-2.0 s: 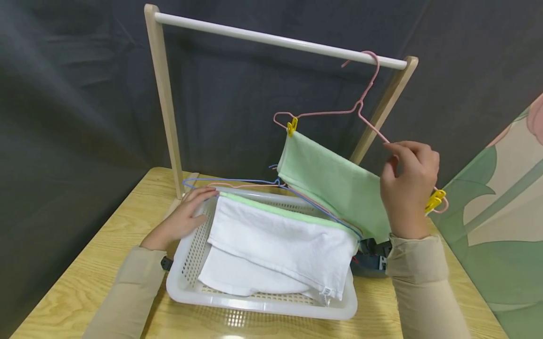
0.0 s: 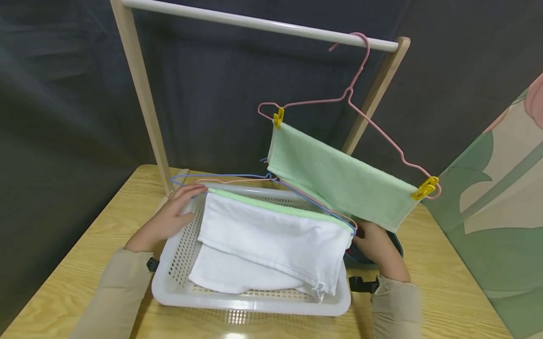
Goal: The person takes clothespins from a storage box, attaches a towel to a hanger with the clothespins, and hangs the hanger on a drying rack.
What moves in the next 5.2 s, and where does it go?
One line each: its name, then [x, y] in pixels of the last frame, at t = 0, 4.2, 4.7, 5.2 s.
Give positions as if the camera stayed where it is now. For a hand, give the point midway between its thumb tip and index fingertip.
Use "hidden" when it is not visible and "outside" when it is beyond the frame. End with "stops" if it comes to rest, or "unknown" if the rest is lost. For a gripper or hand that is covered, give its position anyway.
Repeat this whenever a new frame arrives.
blue wire hanger: [271, 179] [266, 173] [265, 172] [261, 168]
red clothespin: hidden hidden [365, 237] [378, 219]
left hand: [206, 201] [175, 195] [165, 192] [151, 187]
right hand: [353, 227] [352, 235] [370, 233] [385, 222]

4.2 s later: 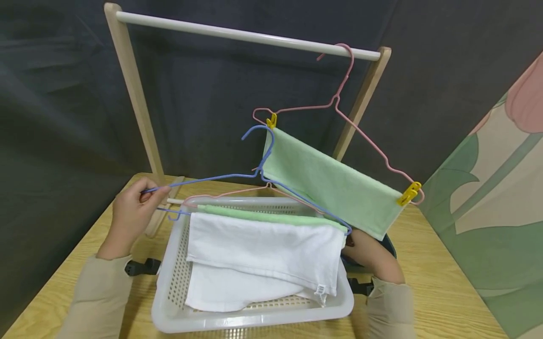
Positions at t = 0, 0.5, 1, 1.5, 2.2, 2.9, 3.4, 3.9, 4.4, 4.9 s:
red clothespin: hidden [354, 241] [364, 223] [370, 220] [360, 225] [356, 225] [356, 224] [354, 223] [350, 223] [347, 221]
left hand: [168, 193] [159, 189] [144, 184] [141, 185] [141, 185] [141, 186] [141, 187] [146, 188] [149, 187] [151, 185]
right hand: [341, 239] [358, 237] [371, 226] [383, 222] [372, 227] [371, 229] [370, 228] [369, 229] [363, 227] [360, 223]

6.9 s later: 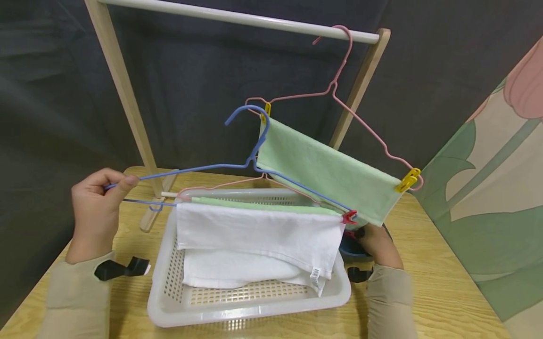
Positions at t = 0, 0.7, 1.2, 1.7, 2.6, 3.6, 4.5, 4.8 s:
blue wire hanger: [251, 165] [252, 165] [253, 165] [251, 161] [252, 159] [254, 137] [260, 141] [260, 142]
white towel: [258, 247] [258, 247] [258, 247] [258, 247] [258, 246] [266, 233] stops
red clothespin: [350, 218] [349, 218] [349, 218] [349, 216] [351, 213] [363, 183] [363, 186] [363, 187]
red clothespin: hidden hidden [357, 240] [363, 237] [361, 225] [294, 203] [245, 190] [233, 190]

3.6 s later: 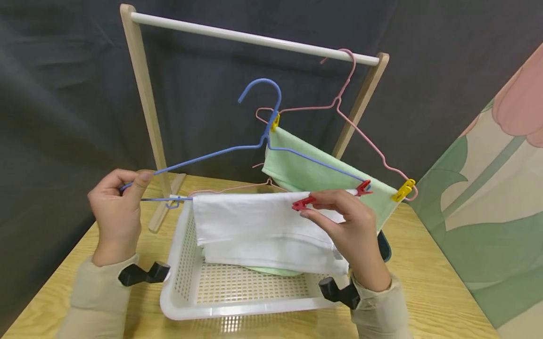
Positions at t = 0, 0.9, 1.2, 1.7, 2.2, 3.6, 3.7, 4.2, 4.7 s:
blue wire hanger: [265, 144] [270, 148] [270, 149] [271, 149] stops
red clothespin: [303, 203] [261, 191] [251, 190] [229, 190] [212, 195] [204, 200] [204, 200] [205, 195] [206, 195]
left hand: [155, 176] [163, 177] stops
right hand: [312, 208] [269, 196] [260, 194] [235, 193] [216, 195] [206, 198] stops

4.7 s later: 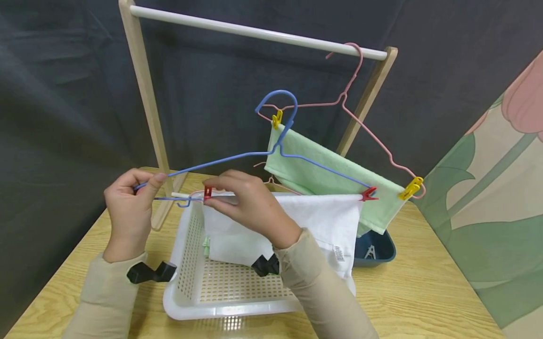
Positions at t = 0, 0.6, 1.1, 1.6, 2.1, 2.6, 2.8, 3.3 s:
blue wire hanger: [277, 151] [274, 149] [272, 149] [273, 152] [274, 154] [272, 148] [273, 142] [290, 106]
white towel: [280, 234] [279, 233] [278, 233] [277, 233] [279, 238] [282, 237] [281, 235] [292, 212]
red clothespin: [369, 194] [368, 194] [367, 194] [368, 196] [372, 207] [380, 206] [382, 204] [399, 192]
red clothespin: [208, 194] [204, 194] [204, 194] [203, 194] [204, 198] [205, 196] [204, 190] [216, 152]
right hand: [210, 195] [243, 181] [290, 163] [298, 158] [300, 167] [302, 159] [302, 154] [322, 125]

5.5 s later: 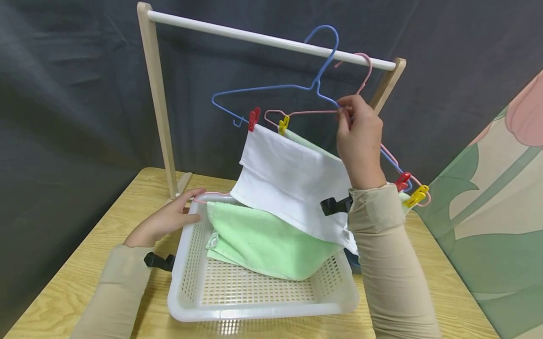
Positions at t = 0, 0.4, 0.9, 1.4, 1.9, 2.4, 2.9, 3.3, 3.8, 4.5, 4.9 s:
blue wire hanger: [315, 88] [310, 98] stops
red clothespin: [402, 182] [396, 187] [393, 188] [392, 189] [390, 193] stops
right hand: [346, 105] [340, 113] [338, 116] [340, 119] [348, 131] [343, 156] [345, 191] [356, 209] [360, 218] [367, 237] [364, 233]

